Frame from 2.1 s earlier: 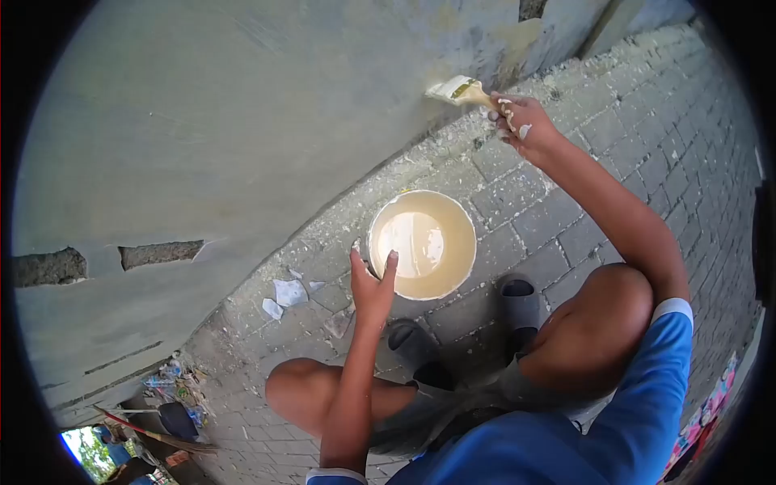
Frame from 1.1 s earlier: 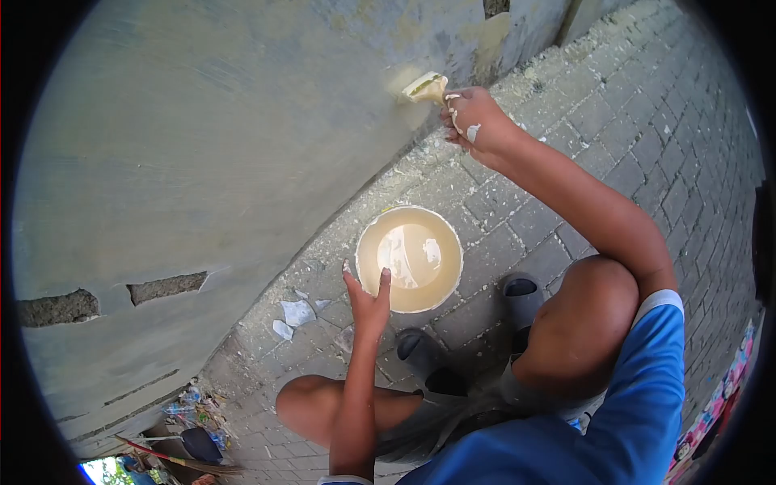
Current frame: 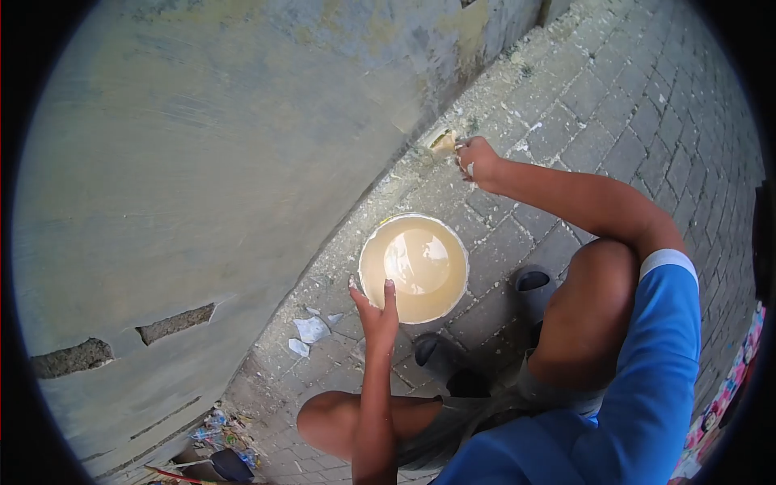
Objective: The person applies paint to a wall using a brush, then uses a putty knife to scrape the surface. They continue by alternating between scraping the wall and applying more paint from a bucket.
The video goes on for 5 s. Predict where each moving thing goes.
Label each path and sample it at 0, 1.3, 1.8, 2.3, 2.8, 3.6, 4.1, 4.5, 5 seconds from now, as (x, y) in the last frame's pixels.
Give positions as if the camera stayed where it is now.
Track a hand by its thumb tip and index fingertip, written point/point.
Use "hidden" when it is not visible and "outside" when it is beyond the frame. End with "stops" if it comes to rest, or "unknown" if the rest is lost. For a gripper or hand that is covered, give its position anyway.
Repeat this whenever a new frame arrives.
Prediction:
wooden-handled paintbrush: (446, 142) (430, 137) (402, 17) (455, 131) outside (408, 106) (427, 159) (363, 107) (463, 66)
right hand: (452, 149)/(454, 154) (436, 145)/(439, 151) (445, 45)/(424, 37) (466, 141)/(464, 145) (459, 32)/(433, 32) (423, 117)/(424, 128) (441, 167)/(441, 179) (384, 133)/(374, 135) (475, 108)/(464, 98)

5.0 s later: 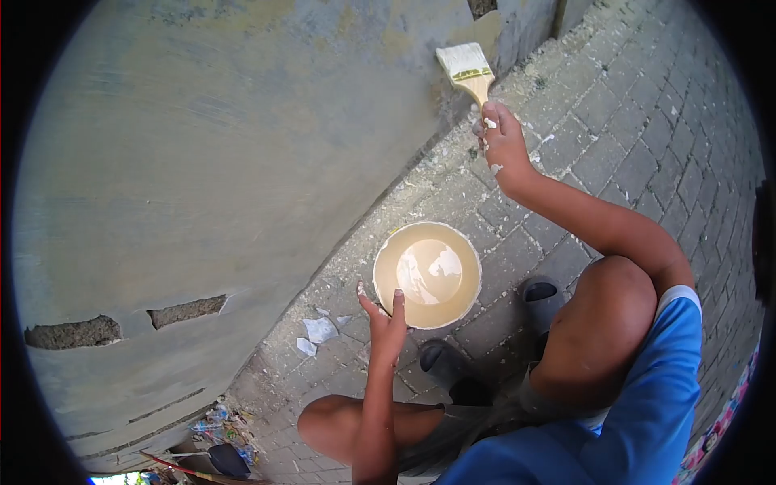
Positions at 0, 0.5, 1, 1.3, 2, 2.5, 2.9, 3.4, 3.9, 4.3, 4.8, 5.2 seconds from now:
wooden-handled paintbrush: (473, 78) (455, 106) (445, 150) (441, 131) (410, 64) (454, 100) (480, 134) (476, 121) (474, 125) (468, 116) stops
right hand: (484, 117)/(474, 108) (468, 114)/(464, 118) (456, 155)/(458, 158) (459, 144)/(456, 150) (445, 83)/(434, 96) (466, 110)/(461, 113) (487, 138)/(488, 142) (487, 132)/(485, 138) (484, 134)/(483, 143) (480, 131)/(477, 140) (476, 126)/(477, 134) (473, 116)/(478, 128)

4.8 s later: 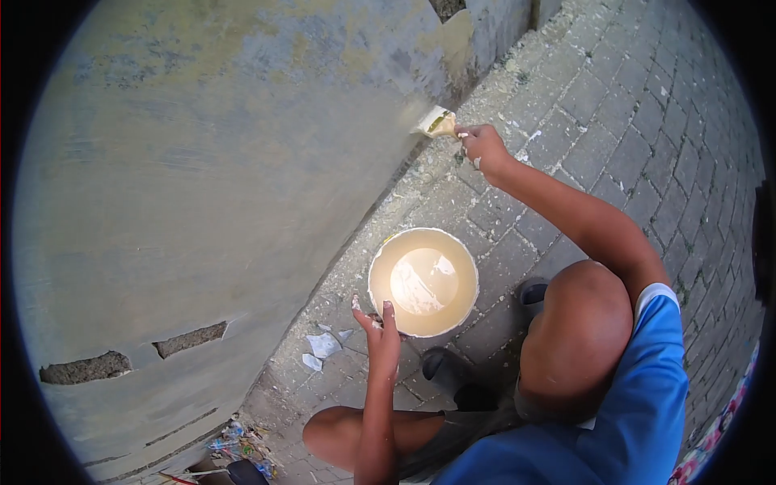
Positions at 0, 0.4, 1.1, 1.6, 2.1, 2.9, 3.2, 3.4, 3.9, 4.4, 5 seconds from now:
wooden-handled paintbrush: (443, 124) (445, 118) (461, 132) (455, 157) (451, 135) (442, 140) (455, 143) (462, 148) (473, 253) (408, 289) (408, 289)
putty knife with green-tipped handle: hidden hidden (370, 360) (370, 360) (370, 360) (370, 360) (370, 360) (370, 360) (381, 349) (319, 365) (314, 339)
left hand: (387, 305)/(357, 302) (388, 306)/(358, 302) (395, 302)/(362, 298) (394, 308)/(361, 300) (395, 312)/(364, 307) (390, 317)/(347, 307) (332, 395)/(310, 360) (259, 397)/(259, 384) (390, 351)/(379, 342) (330, 363)/(322, 356) (329, 334)/(322, 309)
right hand: (455, 133)/(458, 141) (453, 123)/(460, 133) (473, 140)/(471, 147) (461, 163)/(463, 171) (460, 147)/(460, 150) (457, 149)/(458, 154) (469, 153)/(467, 158) (480, 166)/(475, 168) (485, 252)/(501, 262) (437, 280)/(436, 264) (344, 340)/(338, 306)

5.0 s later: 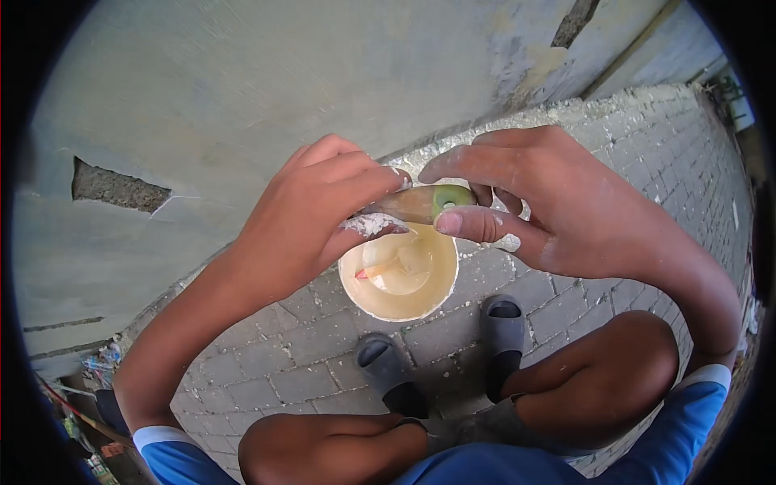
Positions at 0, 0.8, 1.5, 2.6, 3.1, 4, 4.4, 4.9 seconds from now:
wooden-handled paintbrush: (394, 262) (394, 262) (394, 262) (394, 262) (394, 262) (394, 262) (394, 262) (364, 272)
putty knife with green-tipped handle: (406, 204) (488, 154) (472, 133) (493, 129) (459, 140) (492, 208) (541, 255) (541, 255)
left hand: (366, 233)/(392, 186) (409, 220)/(421, 181) (356, 182)/(366, 177) (356, 185)/(365, 182) (361, 182)/(368, 180) (368, 191)/(359, 182) (357, 190)/(362, 188) (345, 183)/(351, 181)
right hand: (457, 220)/(451, 178) (505, 157)/(498, 165) (487, 133)/(482, 146) (508, 126)/(502, 136) (472, 137)/(465, 144) (520, 206)/(511, 210) (563, 184)/(559, 179) (378, 279)/(377, 268)

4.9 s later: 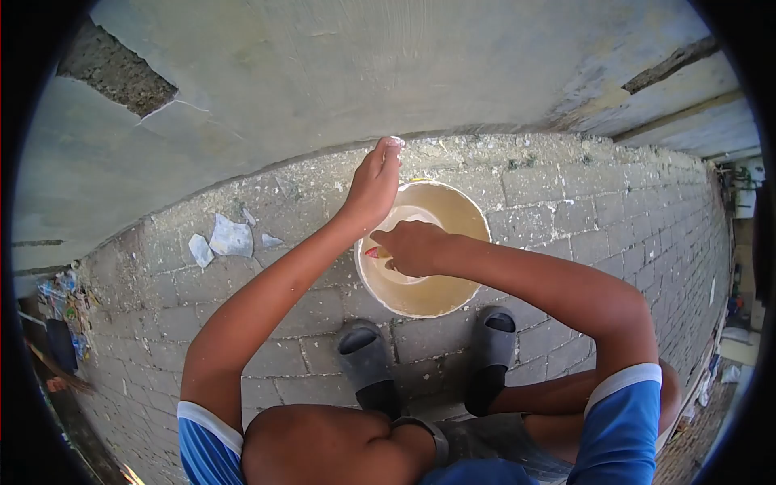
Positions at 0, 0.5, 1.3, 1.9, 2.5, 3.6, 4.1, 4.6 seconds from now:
wooden-handled paintbrush: (381, 252) (429, 258) (525, 223) (512, 152) (522, 143) (539, 150) (466, 140) (482, 151)
left hand: (394, 144)/(394, 145) (399, 144)/(400, 146) (391, 146)/(394, 149) (391, 140)/(403, 150) (394, 141)/(406, 150) (394, 140)/(404, 149) (392, 142)/(404, 150) (392, 150)/(401, 165)
right hand: (395, 264)/(395, 250) (444, 274)/(433, 269) (562, 237)/(545, 237) (528, 169)/(522, 166) (539, 158)/(531, 156) (549, 163)/(542, 167) (480, 158)/(471, 163) (503, 167)/(495, 164)

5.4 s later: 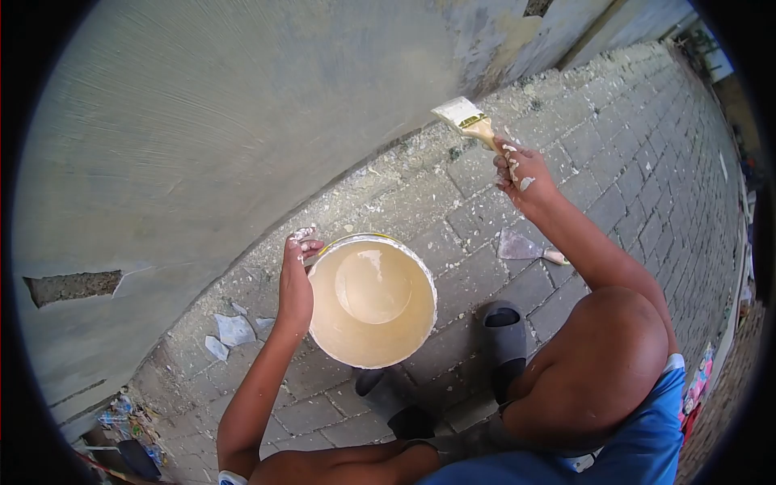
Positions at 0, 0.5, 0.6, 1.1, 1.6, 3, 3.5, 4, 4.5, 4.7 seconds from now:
wooden-handled paintbrush: (475, 124) (490, 86) (508, 64) (477, 132) (443, 128) (462, 146) (492, 90) (504, 124) (542, 36) (515, 97)
right hand: (501, 149)/(490, 142) (512, 102)/(503, 99) (536, 86)/(527, 84) (496, 147)/(487, 144) (456, 138)/(453, 145) (480, 151)/(472, 156) (508, 96)/(502, 102) (517, 128)/(512, 138) (567, 71)/(552, 59) (533, 114)/(523, 115)

